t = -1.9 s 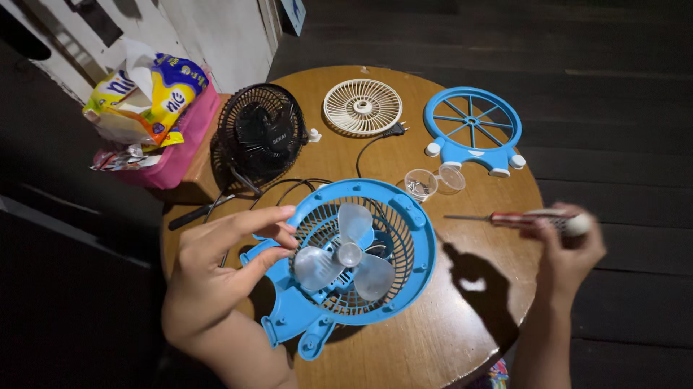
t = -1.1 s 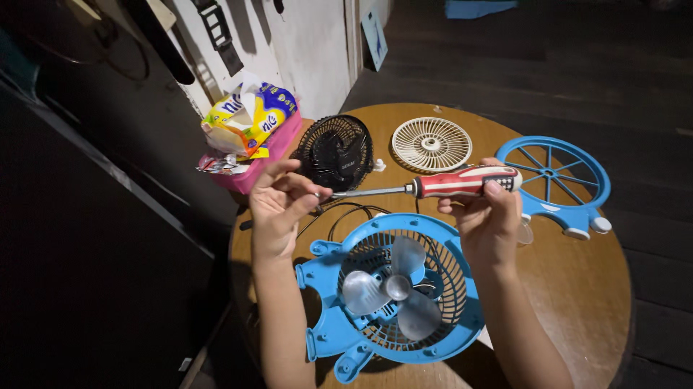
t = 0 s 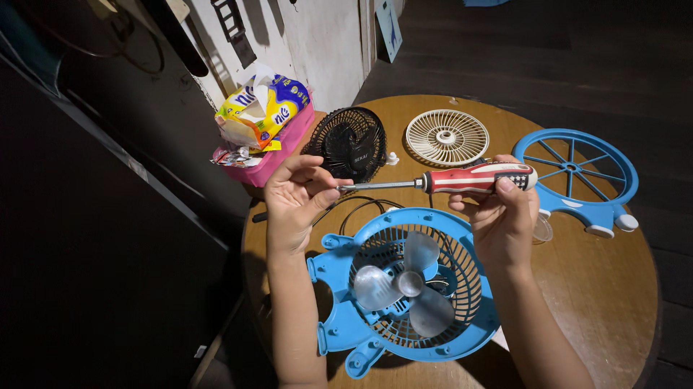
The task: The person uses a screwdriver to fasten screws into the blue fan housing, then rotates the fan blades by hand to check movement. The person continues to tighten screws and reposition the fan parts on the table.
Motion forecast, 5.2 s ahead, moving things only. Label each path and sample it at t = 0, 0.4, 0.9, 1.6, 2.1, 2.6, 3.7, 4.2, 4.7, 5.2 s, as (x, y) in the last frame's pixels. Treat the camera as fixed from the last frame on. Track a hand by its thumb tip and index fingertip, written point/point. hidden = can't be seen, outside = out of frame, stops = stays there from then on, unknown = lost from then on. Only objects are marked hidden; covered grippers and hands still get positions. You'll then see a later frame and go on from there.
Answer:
red and white flag-pattern screwdriver: (446, 182) (451, 182) (446, 186) (500, 198) (523, 244) (499, 265) (573, 367) (515, 331) (482, 297) (476, 295)
blue fan housing with translucent blades: (408, 284) (408, 284) (408, 284) (408, 284) (408, 284) (420, 302) (421, 283) stops
small metal screw: (340, 189) (343, 185) (330, 184) (388, 227) hidden hidden (475, 326) (448, 302) hidden hidden
left hand: (338, 192)/(322, 161) (337, 188)/(322, 162) (325, 185)/(307, 164) (358, 244)/(332, 169) (359, 254)/(351, 201) (350, 260)/(357, 230) (369, 264)/(366, 219) (375, 261)/(360, 217) (365, 265)/(357, 217) (367, 266)/(358, 218)
right hand: (505, 182)/(496, 157) (508, 186)/(506, 156) (494, 202)/(503, 164) (550, 189)/(543, 163) (524, 254)/(528, 227) (510, 282)/(504, 248) outside/(601, 366) (544, 367)/(525, 327) (494, 323)/(474, 279) (488, 320)/(472, 279)

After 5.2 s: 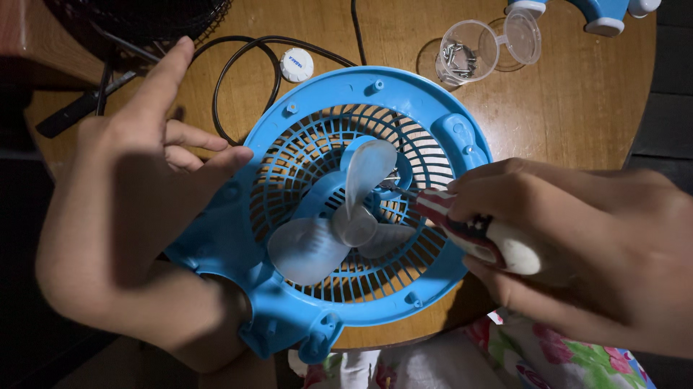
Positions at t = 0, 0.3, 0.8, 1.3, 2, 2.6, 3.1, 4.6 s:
red and white flag-pattern screwdriver: (460, 221) (452, 224) (442, 227) (439, 222) (437, 225) (441, 227) (426, 201) (425, 204)
left hand: (246, 156)/(184, 44) (239, 157)/(185, 45) (234, 151)/(181, 45) (235, 152)/(182, 46) (239, 149)/(183, 46) (235, 150)/(181, 45) (229, 148)/(180, 49) (232, 142)/(169, 38)
right hand: (476, 263)/(457, 195) (472, 284)/(433, 206) (465, 293)/(439, 234) (473, 299)/(453, 244) (477, 303)/(452, 252) (436, 283)/(430, 203) (439, 281)/(402, 226) (469, 269)/(392, 242)

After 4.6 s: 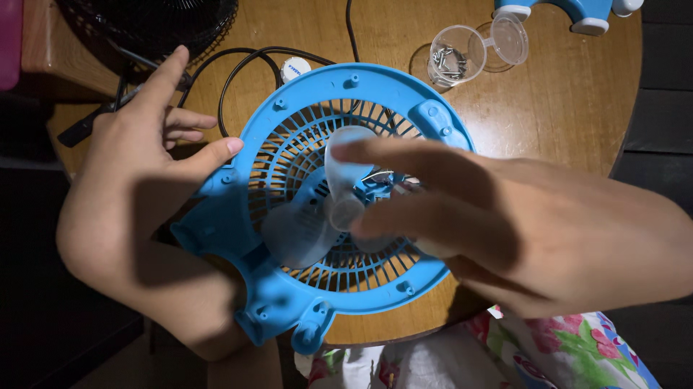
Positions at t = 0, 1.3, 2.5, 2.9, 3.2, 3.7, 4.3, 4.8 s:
red and white flag-pattern screwdriver: (407, 188) (430, 201) (426, 178) (447, 187) (445, 189) (441, 192) (435, 211) (424, 223)
left hand: (233, 140)/(176, 46) (234, 176)/(171, 41) (421, 196)/(364, 53) (429, 206)/(384, 64) (398, 198)/(386, 75) (414, 201)/(361, 85) (411, 212)/(387, 107) (438, 222)/(371, 74)
right hand: (450, 249)/(375, 221) (381, 222)/(416, 164) (401, 229)/(420, 146) (428, 228)/(463, 180) (485, 262)/(440, 229) (402, 228)/(442, 142) (406, 238)/(454, 175) (410, 268)/(435, 199)

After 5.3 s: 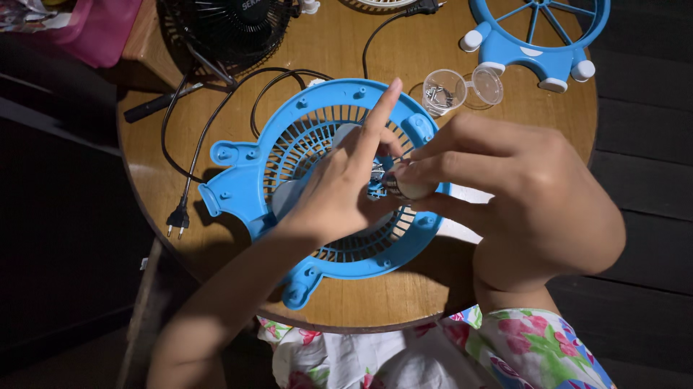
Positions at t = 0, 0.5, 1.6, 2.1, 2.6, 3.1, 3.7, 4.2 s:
red and white flag-pattern screwdriver: (406, 183) (402, 181) (411, 183) (418, 208) (627, 102) (661, 88) (644, 109) (627, 108)
blue fan housing with translucent blades: (340, 184) (339, 185) (343, 180) (351, 184) (346, 171) (347, 185) (324, 175) (321, 171)
left hand: (402, 203)/(395, 85) (402, 200)/(408, 104) (407, 198)/(410, 108) (404, 211)/(407, 96) (384, 269)/(376, 189) (334, 269)/(336, 227) (287, 195)/(338, 131) (295, 181)/(364, 117)
right hand: (428, 204)/(410, 176) (431, 209)/(415, 189) (428, 204)/(414, 189) (441, 236)/(403, 199) outside outside outside outside/(690, 83)

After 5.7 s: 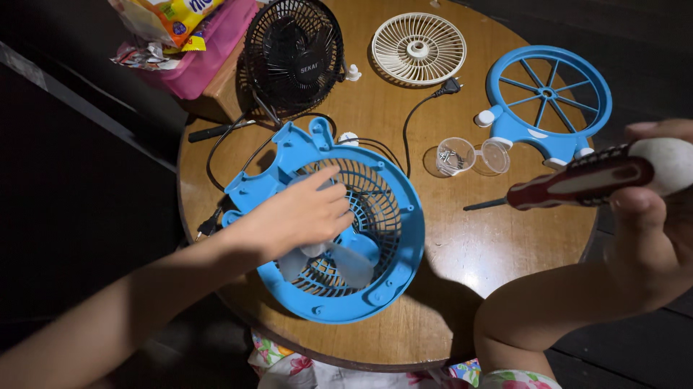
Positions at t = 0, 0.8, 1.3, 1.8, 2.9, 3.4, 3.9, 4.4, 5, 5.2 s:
red and white flag-pattern screwdriver: (574, 182) (557, 176) (556, 176) (577, 183) (627, 265) (645, 215) (664, 235) (666, 248) (668, 248) (671, 227)
blue fan housing with translucent blades: (330, 229) (322, 236) (319, 230) (328, 180) stops
left hand: (326, 224)/(333, 220) (320, 247)/(328, 236) (332, 233)/(363, 235) (264, 206)/(237, 160) (303, 237)/(292, 205) (435, 164)/(484, 114) (444, 135)/(490, 85) (439, 134)/(485, 93) (444, 132)/(479, 91) (452, 128)/(486, 70)
right hand: (625, 195)/(632, 170) (614, 178)/(618, 155) (614, 183)/(619, 144) (659, 195)/(651, 161) outside outside outside outside outside outside

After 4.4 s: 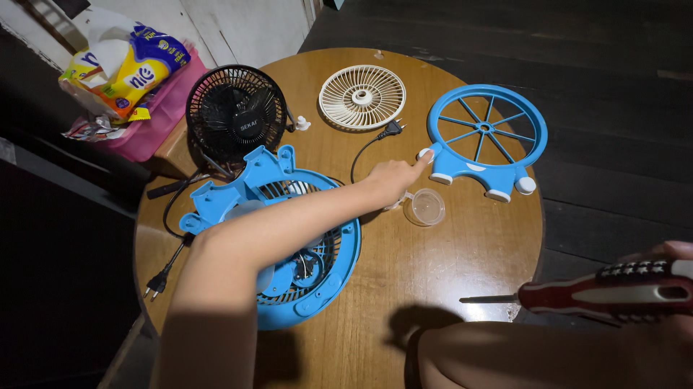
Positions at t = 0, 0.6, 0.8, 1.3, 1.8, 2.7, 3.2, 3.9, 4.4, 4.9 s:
red and white flag-pattern screwdriver: (585, 294) (588, 294) (582, 272) (525, 175) (362, 120) (340, 129) (340, 132) (344, 136) (329, 147) (324, 144)
small metal screw: hidden hidden hidden (271, 197) (202, 153) (206, 144) (204, 146) (182, 151) (158, 160) (144, 150)
left hand: (394, 191)/(429, 150) (397, 189)/(421, 150) (395, 186)/(416, 133) (262, 201)/(246, 142) (191, 162)/(170, 106) (186, 148)/(172, 109) (188, 151)/(171, 108) (171, 153)/(135, 129) (148, 165)/(96, 149) (155, 159)/(75, 117)
right hand: outside outside outside/(687, 239) (626, 193)/(617, 147) (453, 110)/(433, 82) (421, 117)/(404, 100) (417, 120)/(403, 99) (422, 119)/(406, 111) (409, 122)/(372, 143) (403, 124)/(360, 136)

